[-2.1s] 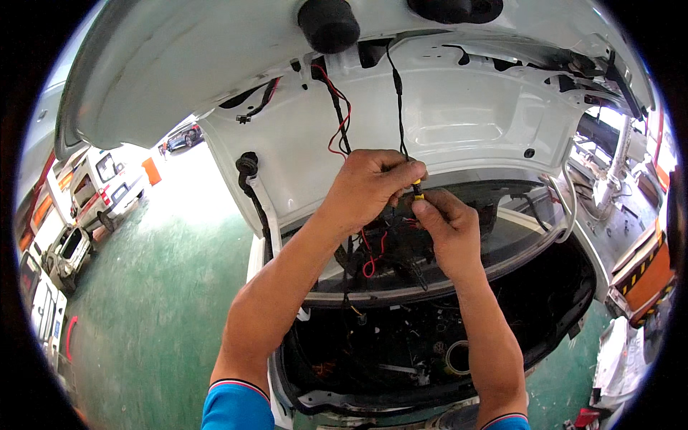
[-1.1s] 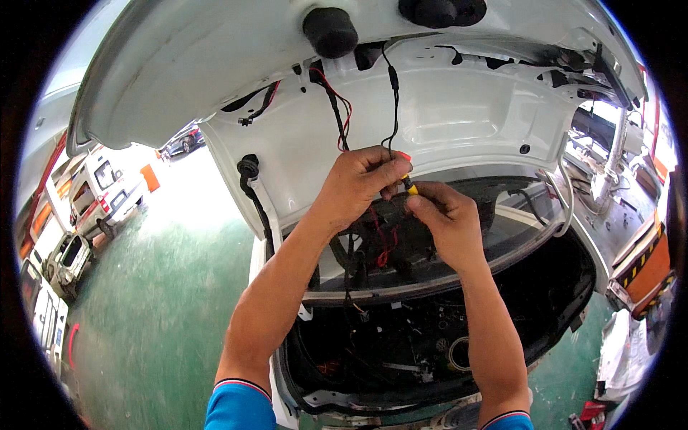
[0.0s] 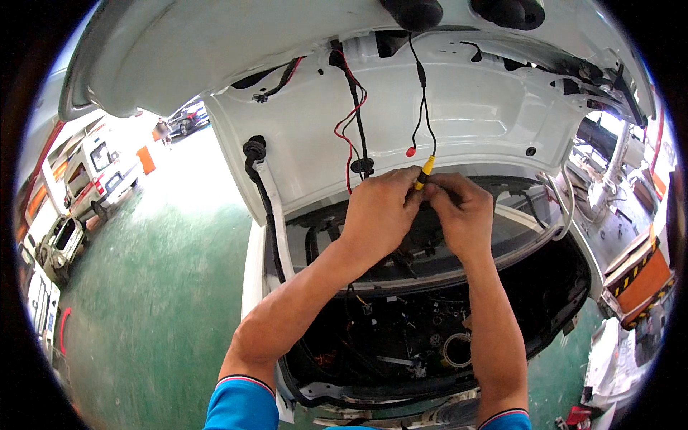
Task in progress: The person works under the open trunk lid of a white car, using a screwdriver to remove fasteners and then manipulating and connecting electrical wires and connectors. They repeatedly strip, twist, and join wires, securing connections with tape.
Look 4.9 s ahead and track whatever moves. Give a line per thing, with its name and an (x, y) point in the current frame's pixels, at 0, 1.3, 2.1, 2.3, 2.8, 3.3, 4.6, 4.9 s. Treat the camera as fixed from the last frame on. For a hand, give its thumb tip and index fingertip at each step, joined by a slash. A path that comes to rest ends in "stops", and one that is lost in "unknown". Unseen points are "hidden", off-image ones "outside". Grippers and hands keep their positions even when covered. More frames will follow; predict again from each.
black camera cable with yellow and red connectors: (428, 166) (409, 161) (393, 158) (398, 161) (411, 165) (418, 164) (424, 166) (423, 169)
red and black wire lead with yellow plug: (418, 186) (409, 186) (390, 183) (393, 185) (398, 187) (407, 186) stops
left hand: (417, 194)/(416, 173) (412, 192)/(412, 180) (393, 190)/(393, 177) (395, 194)/(388, 180) (394, 195)/(390, 181) (402, 199)/(402, 183) stops
right hand: (432, 189)/(431, 180) (435, 189)/(432, 179) (421, 191)/(419, 182) (417, 191)/(416, 182) (413, 189)/(414, 182) (419, 187)/(424, 183) stops

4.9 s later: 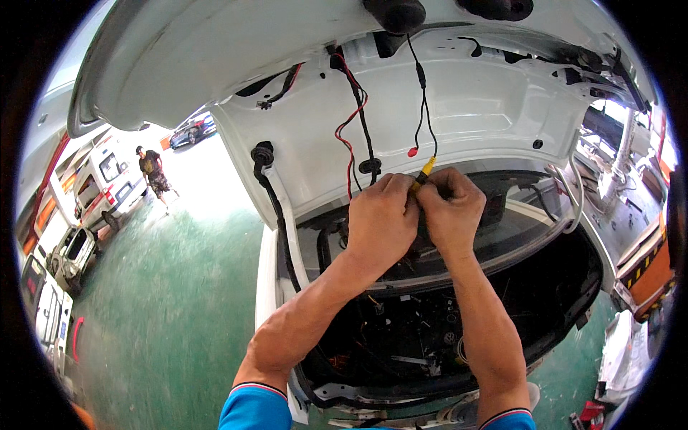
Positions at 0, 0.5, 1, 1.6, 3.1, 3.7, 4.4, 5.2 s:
black camera cable with yellow and red connectors: (428, 167) (429, 158) (427, 162) (425, 165) (393, 158) (405, 162) (402, 162) (409, 163)
red and black wire lead with yellow plug: (414, 188) (420, 181) (418, 184) (417, 186) (395, 180) (410, 183) (408, 183) (416, 187)
left hand: (409, 196)/(408, 181) (418, 187)/(421, 180) (415, 193)/(415, 177) (419, 191)/(421, 192) (399, 185)/(398, 174) (398, 184)/(396, 177) (396, 181)/(393, 172) (399, 168)/(403, 161)
right hand: (424, 185)/(428, 184) (445, 185)/(438, 179) (431, 185)/(431, 178) (427, 181)/(427, 181) (428, 181)/(422, 170) (410, 190)/(411, 178) (408, 195)/(409, 181) (412, 197)/(408, 193)

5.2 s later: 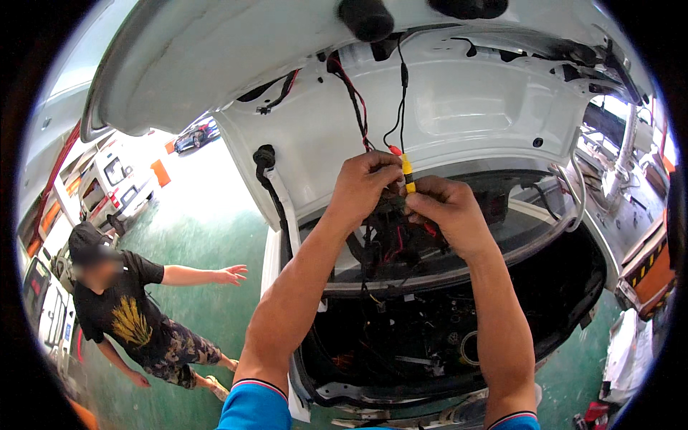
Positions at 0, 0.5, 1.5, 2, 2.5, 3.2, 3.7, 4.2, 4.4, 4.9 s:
black camera cable with yellow and red connectors: (405, 164) (398, 166) (425, 144) (387, 114) (385, 125) (396, 165) (406, 163) (403, 160) (403, 164) (402, 158)
left hand: (395, 170)/(399, 163) (402, 157)/(405, 155) (426, 176)/(421, 164) (420, 150)/(411, 137) (419, 157)/(421, 158) (402, 184)/(403, 176) (395, 178)/(397, 173) (406, 163)/(411, 165) (402, 157)/(412, 162) (409, 163)/(408, 167)
right hand: (407, 197)/(403, 194) (413, 184)/(410, 183) (438, 150)/(434, 149) (398, 133)/(396, 140) (418, 125)/(415, 132) (420, 177)/(420, 172) (412, 189)/(413, 185) (412, 186)/(407, 189) (411, 184)/(403, 195) (405, 190)/(410, 190)

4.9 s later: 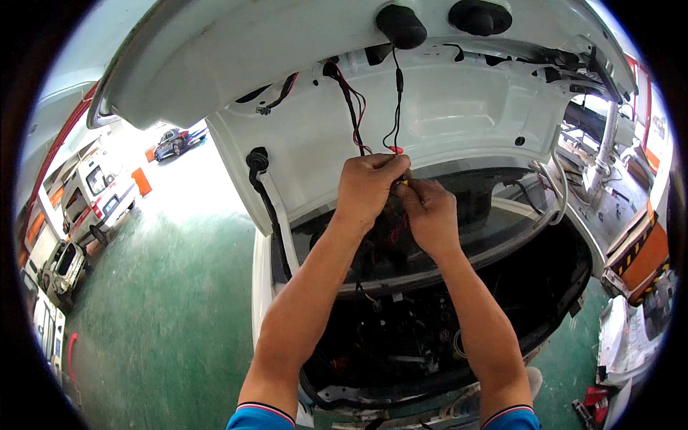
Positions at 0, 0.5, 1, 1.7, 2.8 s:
black camera cable with yellow and red connectors: (399, 157) (404, 164) (345, 113) (390, 150) (392, 152)
red and black wire lead with yellow plug: (404, 184) (410, 182) (386, 236) (409, 227) (394, 245)
left hand: (405, 162)/(403, 165) (403, 150)/(409, 160) (357, 104)/(371, 114) (377, 142)/(392, 148) (385, 248)/(382, 234)
right hand: (401, 188)/(405, 188) (402, 180)/(407, 187) (388, 227)/(391, 240) (400, 229)/(400, 220) (392, 247)/(396, 231)

